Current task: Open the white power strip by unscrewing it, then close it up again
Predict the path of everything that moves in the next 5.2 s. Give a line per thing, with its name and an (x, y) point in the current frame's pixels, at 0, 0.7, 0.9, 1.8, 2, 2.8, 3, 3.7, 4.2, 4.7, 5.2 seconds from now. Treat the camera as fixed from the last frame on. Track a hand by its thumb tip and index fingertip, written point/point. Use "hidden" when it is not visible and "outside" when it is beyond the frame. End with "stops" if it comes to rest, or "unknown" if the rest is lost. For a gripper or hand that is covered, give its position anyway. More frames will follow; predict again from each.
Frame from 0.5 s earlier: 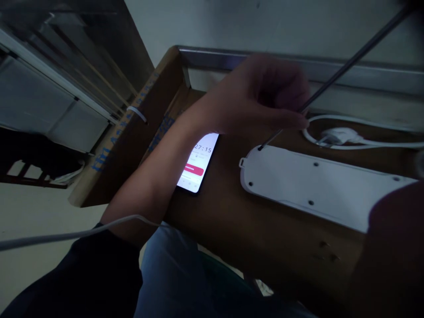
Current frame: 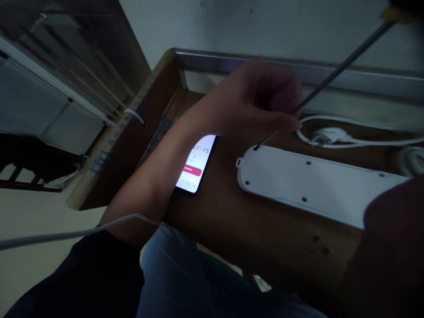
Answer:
black and yellow screwdriver: (391, 19) (371, 6) (367, 12) (387, 10) (398, 2) (375, 17) (362, 15) (379, 4) hidden hidden hidden
left hand: (295, 127)/(280, 116) (295, 131)/(279, 118) (298, 126)/(276, 123) (251, 161)/(251, 152) (250, 159)/(252, 152) (261, 152)/(259, 148) (281, 141)/(260, 137) (280, 152)/(274, 136) (248, 159)/(253, 152) (256, 161)/(262, 150) (294, 116)/(292, 117)

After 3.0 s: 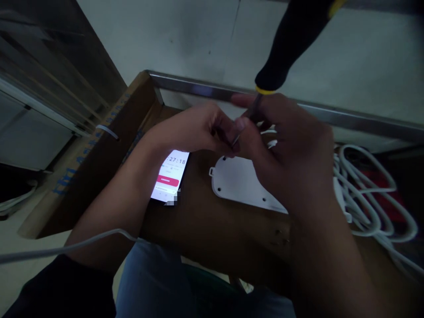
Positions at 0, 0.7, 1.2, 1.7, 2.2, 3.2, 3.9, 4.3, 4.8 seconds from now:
black and yellow screwdriver: (270, 76) (277, 72) (311, 52) (307, 75) (289, 106) (236, 133) (257, 133) hidden hidden
left hand: (240, 155)/(225, 151) (239, 164)/(235, 151) (219, 170)/(223, 164) (225, 171)/(230, 161) (245, 136)/(246, 136) unknown
right hand: (238, 127)/(235, 121) (242, 122)/(239, 107) (254, 107)/(256, 100) (247, 133)/(249, 137) (239, 157)/(237, 159) (220, 184)/(210, 173) (224, 189)/(235, 183) (215, 211)/(219, 181) (244, 193)/(242, 185)

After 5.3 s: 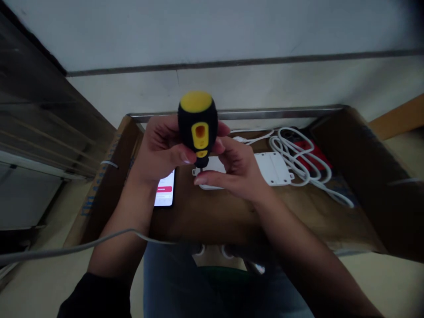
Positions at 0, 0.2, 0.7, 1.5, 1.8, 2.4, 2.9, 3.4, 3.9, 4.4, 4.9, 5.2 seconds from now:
black and yellow screwdriver: (201, 150) (200, 149) (199, 143) (191, 148) (192, 150) (197, 143) (200, 145) (190, 137) (192, 134) (196, 136) (198, 134) (201, 146)
left hand: (184, 157)/(211, 139) (185, 152)/(210, 136) (218, 160)/(216, 121) (200, 148)/(218, 101) (196, 169)/(203, 123) (208, 150)/(197, 110) (200, 130)/(195, 100) (216, 155)/(195, 103) (201, 144)/(197, 119) (201, 130)/(206, 109) (137, 69)/(176, 79) (119, 93)/(206, 102)
right hand: (192, 186)/(196, 159) (188, 181)/(196, 161) (197, 174)/(193, 176) (196, 165)/(187, 158) (191, 174)/(194, 145) (186, 173)/(196, 139) (190, 174)/(195, 154) (184, 173)/(194, 151) (187, 172)/(191, 147) (185, 172)/(194, 148) (180, 180)/(190, 163) (186, 164)/(204, 158)

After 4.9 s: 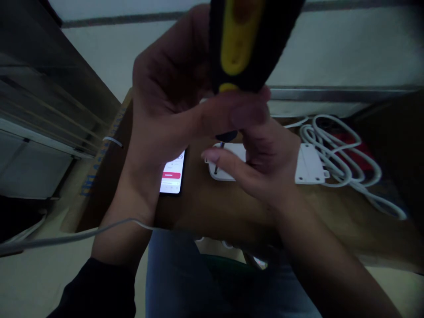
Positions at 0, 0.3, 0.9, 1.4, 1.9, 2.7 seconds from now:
black and yellow screwdriver: (233, 93) (233, 114) (227, 108) (244, 105) (242, 113) (236, 113)
right hand: (195, 163)/(213, 140) (206, 142)/(236, 133) (222, 134)/(227, 131) (218, 146)/(231, 129) (222, 139)/(228, 128) (201, 136)/(220, 100)

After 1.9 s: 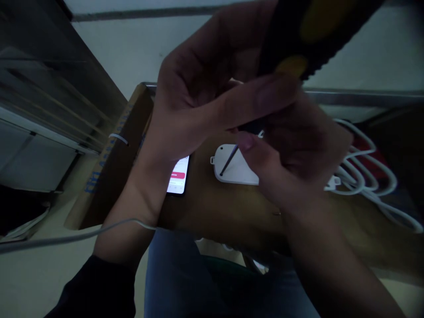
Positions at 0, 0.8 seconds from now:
left hand: (295, 51)/(296, 24) outside/(299, 1)
right hand: (235, 141)/(244, 130) (216, 137)/(239, 101)

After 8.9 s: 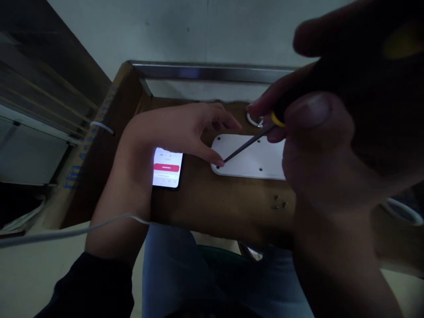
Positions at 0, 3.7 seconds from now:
left hand: (225, 163)/(239, 129) (215, 163)/(228, 132)

